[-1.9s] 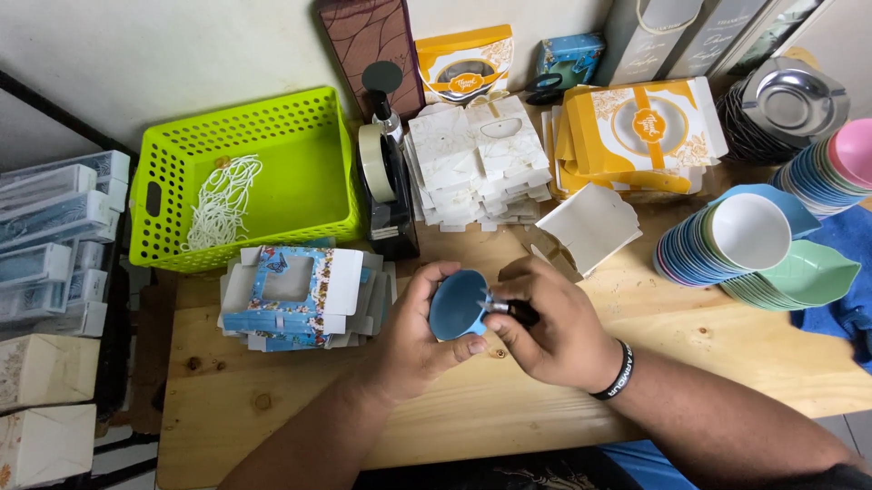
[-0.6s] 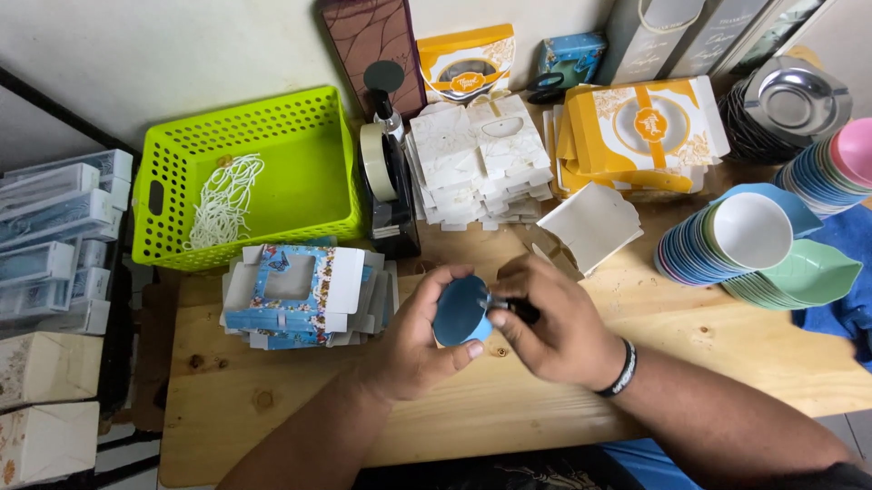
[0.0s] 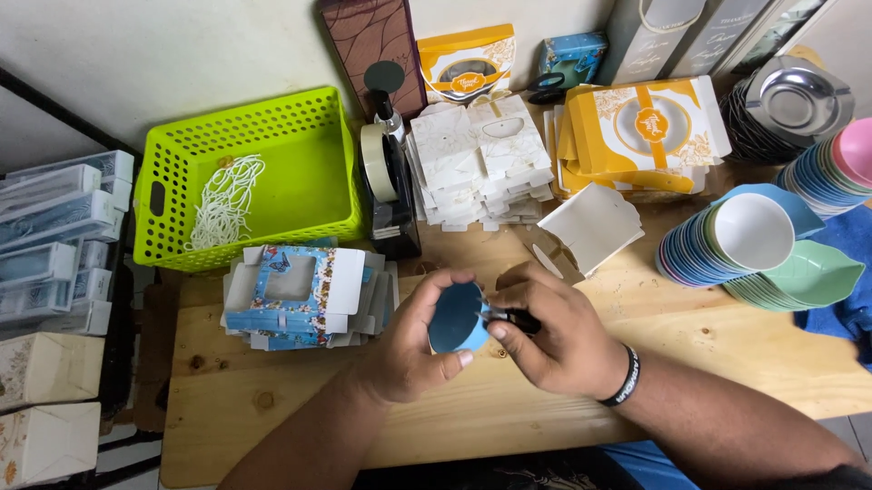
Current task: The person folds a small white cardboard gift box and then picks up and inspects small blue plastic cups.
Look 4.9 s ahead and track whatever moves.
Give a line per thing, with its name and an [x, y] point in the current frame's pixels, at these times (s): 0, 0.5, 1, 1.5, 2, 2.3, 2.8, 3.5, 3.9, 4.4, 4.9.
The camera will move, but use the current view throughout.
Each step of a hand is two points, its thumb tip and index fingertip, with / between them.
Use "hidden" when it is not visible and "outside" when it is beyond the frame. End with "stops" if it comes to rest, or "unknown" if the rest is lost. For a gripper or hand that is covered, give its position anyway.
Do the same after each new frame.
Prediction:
small blue plastic cup: [459, 318] [460, 322] [462, 333] [459, 311] [456, 307] [460, 301] [455, 294] [459, 302] stops
small black-handled snips: [510, 317] [512, 311] [514, 318] [508, 322] [509, 311] [513, 299] [511, 306] stops
left hand: [466, 358]/[472, 278] [467, 362]/[473, 282] [466, 374]/[479, 291] [479, 353]/[464, 270] [479, 345]/[454, 262] [473, 344]/[459, 257] [471, 333]/[447, 254] [473, 339]/[458, 266] [472, 346]/[464, 269] [471, 339]/[468, 271] [469, 339]/[471, 272]
right hand: [495, 327]/[492, 304] [498, 320]/[495, 297] [500, 327]/[495, 304] [487, 329]/[488, 305] [487, 316]/[488, 297] [498, 301]/[496, 282] [492, 308]/[496, 289] [497, 306]/[500, 285] [492, 316]/[491, 295] stops

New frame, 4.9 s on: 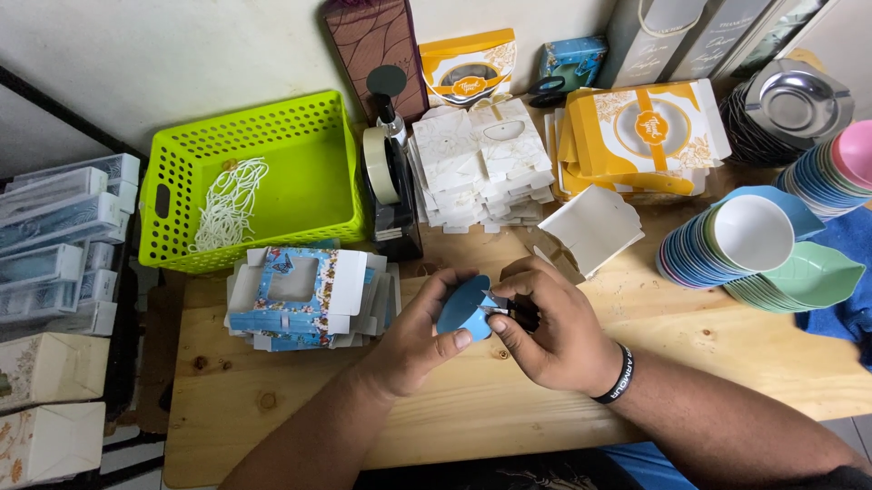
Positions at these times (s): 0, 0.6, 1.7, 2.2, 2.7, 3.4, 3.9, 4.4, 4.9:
small blue plastic cup: [465, 308] [462, 307] [463, 320] [463, 326] [460, 307] [464, 321] [464, 311] [459, 309] [458, 301]
left hand: [470, 340]/[472, 274] [473, 349]/[464, 269] [481, 363]/[475, 277] [478, 368]/[475, 283] [480, 345]/[470, 265] [480, 355]/[480, 273] [476, 344]/[472, 265] [476, 345]/[470, 264] [470, 334]/[464, 255]

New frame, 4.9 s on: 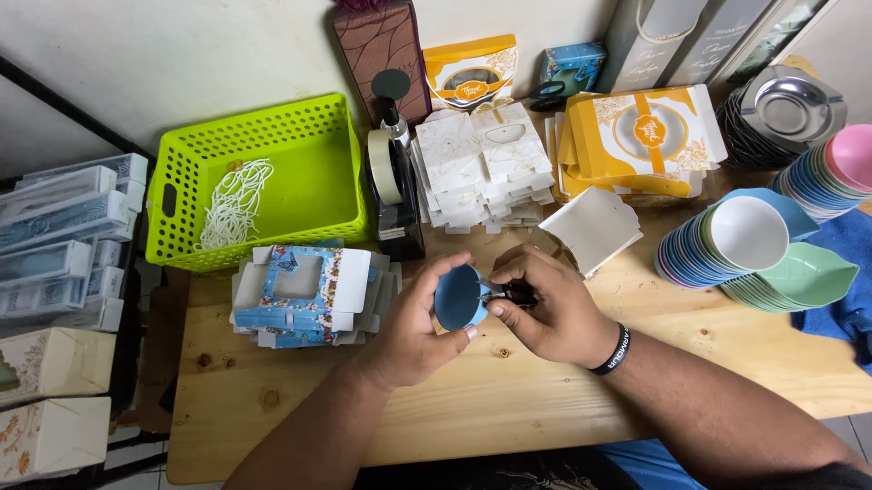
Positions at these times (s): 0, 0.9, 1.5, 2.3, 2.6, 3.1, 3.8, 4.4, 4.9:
small blue plastic cup: [461, 298] [463, 312] [460, 313] [463, 320] [465, 302] [463, 308] [461, 308] [467, 319] [463, 322]
small black-handled snips: [510, 293] [510, 299] [507, 310] [511, 300] [515, 292] [510, 301] [510, 301] [512, 299] [509, 308]
left hand: [472, 331]/[466, 253] [467, 344]/[479, 272] [477, 345]/[475, 275] [479, 353]/[476, 275] [479, 347]/[466, 263] [481, 345]/[470, 267] [474, 338]/[471, 265] [470, 350]/[484, 280] [459, 358]/[479, 282]
right hand: [490, 299]/[494, 281] [490, 303]/[499, 292] [486, 313]/[496, 303] [492, 304]/[498, 297] [493, 299]/[500, 286] [490, 304]/[499, 293] [491, 304]/[497, 293] [494, 305]/[499, 288] [489, 318]/[489, 296]

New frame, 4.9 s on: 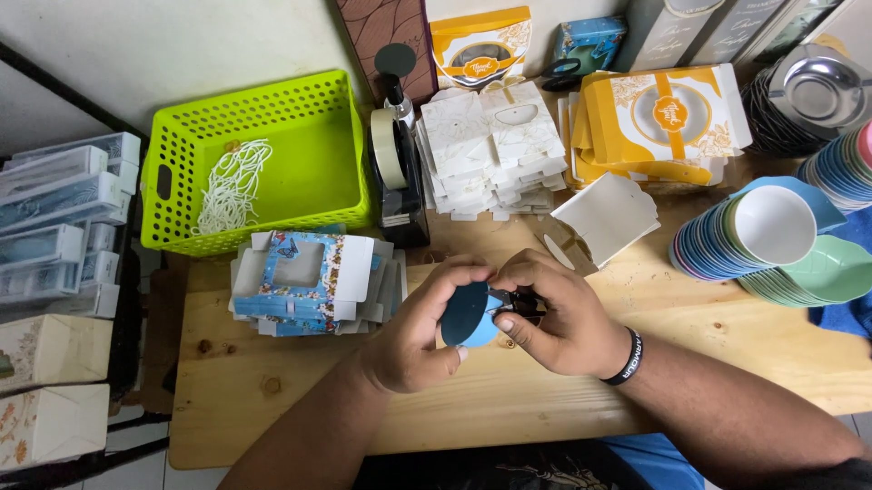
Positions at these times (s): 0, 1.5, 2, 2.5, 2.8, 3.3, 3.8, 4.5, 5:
small black-handled snips: [518, 301] [516, 314] [515, 313] [516, 312] [518, 307] [516, 308] [511, 315] stops
left hand: [464, 350]/[486, 273] [493, 347]/[487, 274] [491, 347]/[481, 277] [494, 347]/[484, 277] stops
right hand: [497, 311]/[497, 288] [491, 320]/[480, 298] [489, 319]/[481, 296] [491, 320]/[480, 296] [494, 315]/[484, 293] [494, 321]/[488, 296] [487, 323]/[488, 306] [494, 325]/[493, 301] [493, 321]/[479, 306]

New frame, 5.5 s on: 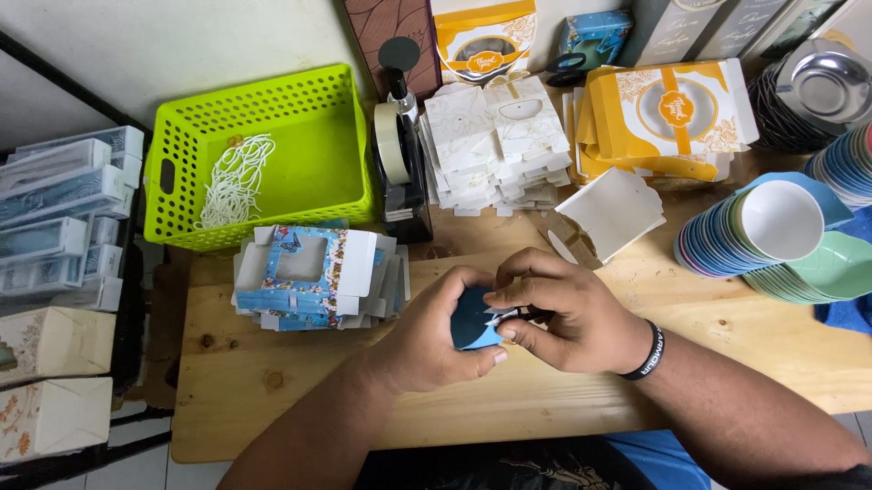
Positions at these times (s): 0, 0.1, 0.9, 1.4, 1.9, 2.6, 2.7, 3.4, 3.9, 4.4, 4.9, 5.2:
small black-handled snips: [518, 313] [518, 311] [532, 279] [516, 309] stops
left hand: [497, 353]/[494, 279] [499, 352]/[494, 280] [498, 353]/[490, 277] [498, 331]/[474, 263] [499, 330]/[475, 266] [497, 322]/[474, 270] [495, 321]/[472, 271] [498, 331]/[474, 273] [505, 341]/[486, 279] [504, 345]/[482, 276] stops
right hand: [497, 324]/[489, 304] [496, 322]/[488, 301] [515, 282]/[506, 273] [498, 317]/[497, 284] [495, 312]/[494, 290] [494, 312]/[496, 296] [492, 312]/[495, 296] [492, 317]/[497, 299] [495, 316]/[501, 304] [501, 321]/[506, 298] [493, 325]/[506, 305] [497, 323]/[504, 306]

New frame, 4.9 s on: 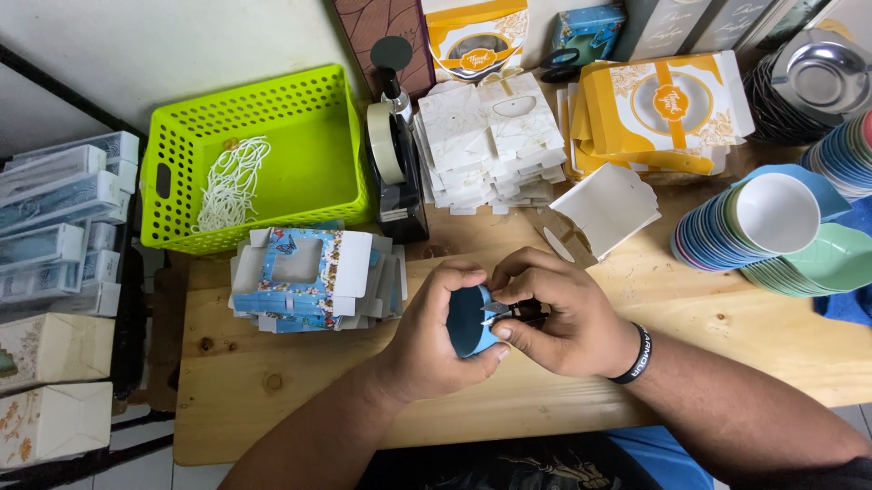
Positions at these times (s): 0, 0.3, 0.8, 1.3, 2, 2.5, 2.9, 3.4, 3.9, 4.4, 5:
small blue plastic cup: [471, 321] [467, 318] [473, 315] [479, 323] [469, 309] [477, 318] [470, 298] [466, 296] [469, 304] [471, 323] [473, 332]
small black-handled snips: [518, 310] [516, 310] [544, 283] [549, 279] [524, 259] [522, 262] [527, 260] [522, 256] [523, 296] [506, 315] [508, 317]
left hand: [499, 344]/[480, 275] [496, 346]/[475, 272] [485, 356]/[496, 278] [499, 373]/[499, 281] [495, 338]/[488, 261] [495, 344]/[508, 255] [489, 323]/[471, 228] [485, 328]/[481, 253] [494, 339]/[487, 260] [495, 355]/[494, 293] [488, 365]/[502, 299]
right hand: [488, 322]/[500, 302] [491, 320]/[499, 304] [516, 304]/[520, 270] [513, 276]/[506, 276] [506, 266]/[507, 251] [503, 272]/[501, 241] [508, 264]/[505, 228] [523, 253]/[499, 268] [501, 300]/[481, 251] [497, 318]/[465, 276] [495, 320]/[464, 291]

